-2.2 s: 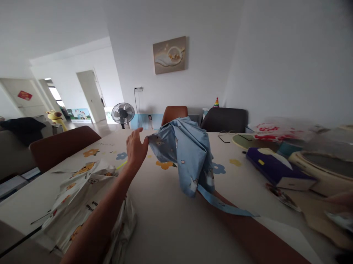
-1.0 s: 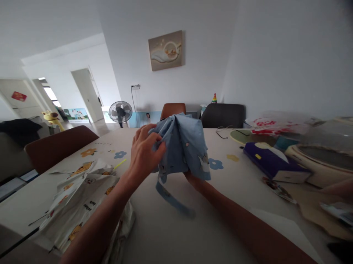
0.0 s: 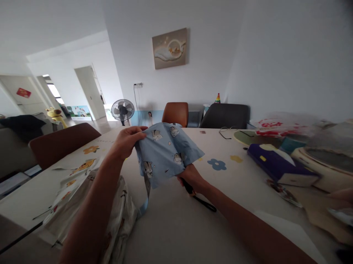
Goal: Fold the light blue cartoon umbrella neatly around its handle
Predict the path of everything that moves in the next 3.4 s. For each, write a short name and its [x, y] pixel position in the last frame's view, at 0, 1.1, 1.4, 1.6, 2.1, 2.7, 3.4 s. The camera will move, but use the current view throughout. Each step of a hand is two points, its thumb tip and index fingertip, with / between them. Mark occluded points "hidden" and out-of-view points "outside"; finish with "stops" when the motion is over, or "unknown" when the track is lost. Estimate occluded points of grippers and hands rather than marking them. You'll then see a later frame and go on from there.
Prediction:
light blue cartoon umbrella: [170, 155] [180, 148] [178, 150] [176, 152] [176, 153] [169, 157] [169, 157]
left hand: [147, 135]/[141, 137] [175, 144]/[160, 141] [173, 144]/[167, 140] [171, 144]/[166, 138] unknown
right hand: [175, 173]/[183, 179] [177, 166]/[178, 154] [172, 166]/[173, 152] unknown

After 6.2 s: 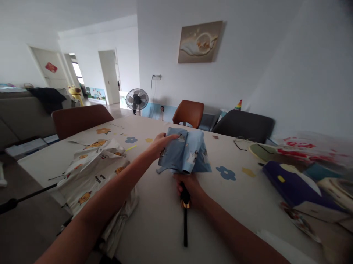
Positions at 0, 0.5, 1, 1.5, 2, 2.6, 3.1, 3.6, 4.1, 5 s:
left hand: [176, 134]/[174, 138] [171, 139]/[168, 145] unknown
right hand: [173, 175]/[179, 181] [177, 170]/[182, 177] [189, 161]/[184, 178] [177, 168]/[181, 176] [177, 168]/[180, 176] [177, 169]/[179, 175] [176, 169]/[181, 177] [176, 170]/[180, 178] [174, 170]/[178, 177] [173, 172]/[177, 177]

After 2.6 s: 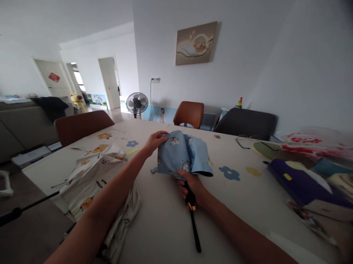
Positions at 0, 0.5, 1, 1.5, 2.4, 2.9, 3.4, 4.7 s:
light blue cartoon umbrella: [184, 158] [183, 159] [182, 160] [180, 160] [180, 160] [189, 159] [192, 158] [193, 151]
left hand: [170, 137]/[169, 134] [170, 138]/[165, 139] [173, 140]/[172, 142] [167, 145]/[167, 146] [158, 148]/[158, 147] [179, 150]/[179, 142] unknown

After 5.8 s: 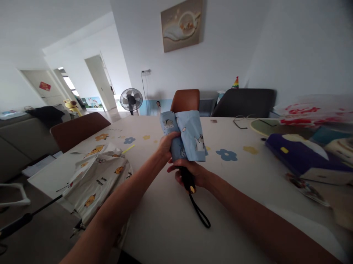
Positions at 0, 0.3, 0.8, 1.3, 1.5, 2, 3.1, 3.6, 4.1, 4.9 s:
light blue cartoon umbrella: [182, 142] [183, 142] [199, 139] [187, 141] [186, 144] [182, 147] [186, 145] [184, 147] [177, 149] [180, 150]
left hand: [180, 133]/[181, 134] [180, 132]/[183, 134] [192, 137]/[180, 129] [171, 131]/[170, 134] [166, 131]/[167, 135] [161, 126]/[161, 131] [166, 147]/[162, 150] [168, 130]/[166, 126] [162, 132]/[162, 135] [160, 139]/[160, 139]
right hand: [175, 163]/[171, 163] [173, 163]/[172, 166] [181, 159]/[184, 163] [179, 161]/[182, 163] [178, 162]/[182, 166] [172, 165]/[178, 170] [177, 164]/[181, 167] [176, 165]/[180, 170] stops

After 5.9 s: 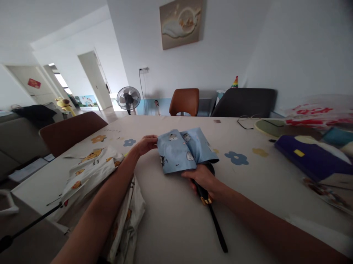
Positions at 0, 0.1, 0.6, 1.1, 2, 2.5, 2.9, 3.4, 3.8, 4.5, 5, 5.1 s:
light blue cartoon umbrella: [186, 154] [186, 154] [185, 154] [185, 154] [198, 146] [192, 145] [190, 146] [193, 146] [197, 149] [191, 152] stops
left hand: [157, 140]/[158, 139] [158, 139]/[158, 139] [157, 138]/[158, 141] [157, 140]/[158, 141] [193, 148]/[184, 134] [191, 142]/[187, 141] [187, 142]/[185, 139] [190, 144]/[186, 142] [184, 141]/[175, 134] [178, 146]/[191, 144] [189, 154]/[208, 140] [189, 150]/[205, 140]

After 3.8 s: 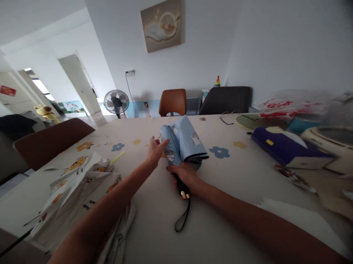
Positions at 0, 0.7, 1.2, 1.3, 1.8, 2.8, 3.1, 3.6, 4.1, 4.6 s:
light blue cartoon umbrella: [181, 147] [175, 150] [172, 149] [172, 150] [174, 152] [174, 153] [176, 153] [170, 152] stops
left hand: [169, 140]/[161, 134] [162, 146]/[174, 142] [171, 152]/[187, 137] [171, 148]/[186, 138] [159, 141]/[169, 138] [141, 141]/[148, 137] [146, 150]/[152, 150] [150, 132]/[146, 140] unknown
right hand: [167, 168]/[172, 174] [166, 179]/[168, 182] [163, 178]/[165, 181] [163, 178]/[165, 182] [165, 179]/[171, 187] [166, 174]/[172, 181] [167, 172]/[173, 179] [168, 172]/[174, 180] [168, 174]/[173, 182] [169, 175]/[174, 180]

